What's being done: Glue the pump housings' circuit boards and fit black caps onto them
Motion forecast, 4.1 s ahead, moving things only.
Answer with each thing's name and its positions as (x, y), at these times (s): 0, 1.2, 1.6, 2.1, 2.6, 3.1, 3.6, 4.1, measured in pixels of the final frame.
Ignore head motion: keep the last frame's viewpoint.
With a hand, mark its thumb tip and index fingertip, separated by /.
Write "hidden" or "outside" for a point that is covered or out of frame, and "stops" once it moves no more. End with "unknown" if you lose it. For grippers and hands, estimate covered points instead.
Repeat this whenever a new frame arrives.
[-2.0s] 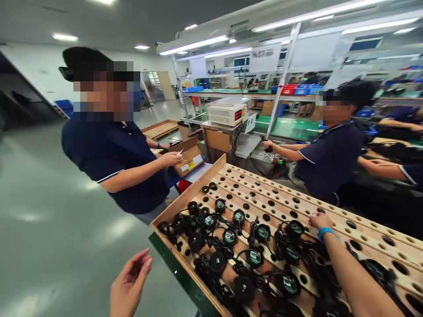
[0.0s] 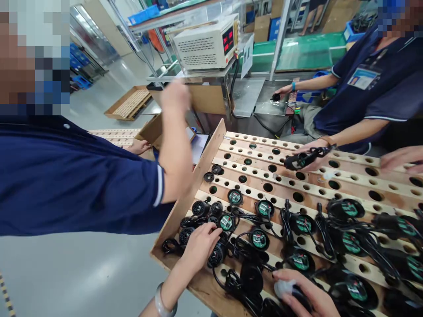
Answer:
small white glue bottle: (284, 288) (241, 199) (238, 201) (238, 203) (235, 204) stops
left hand: (217, 234)/(222, 231) (206, 259)/(200, 246) (205, 258)/(200, 245) (209, 253)/(206, 245) (209, 252)/(208, 248) stops
right hand: (285, 290)/(278, 274) (239, 201)/(238, 197) (234, 202)/(234, 200) (234, 203)/(235, 204) (230, 206)/(232, 207) stops

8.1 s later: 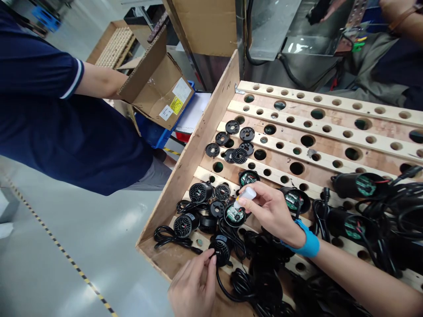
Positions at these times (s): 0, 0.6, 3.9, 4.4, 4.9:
left hand: (212, 258)/(213, 251) (212, 259)/(213, 251) (95, 101)/(120, 93) (126, 133)/(175, 118) (213, 160)/(239, 169)

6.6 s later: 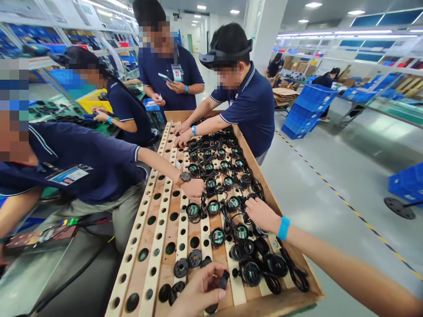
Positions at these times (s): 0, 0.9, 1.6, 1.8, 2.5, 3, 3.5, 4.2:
round black cap: (223, 281) (234, 228) (235, 227) (237, 227) (240, 228) (246, 227) stops
left hand: (228, 295)/(229, 271) (238, 236)/(241, 223) (238, 233)/(242, 220) (239, 233)/(243, 220) (241, 234)/(246, 222) (247, 234)/(248, 220) stops
right hand: (251, 213)/(250, 213) (291, 243)/(280, 236) (252, 231)/(252, 230) (253, 232)/(255, 235) stops

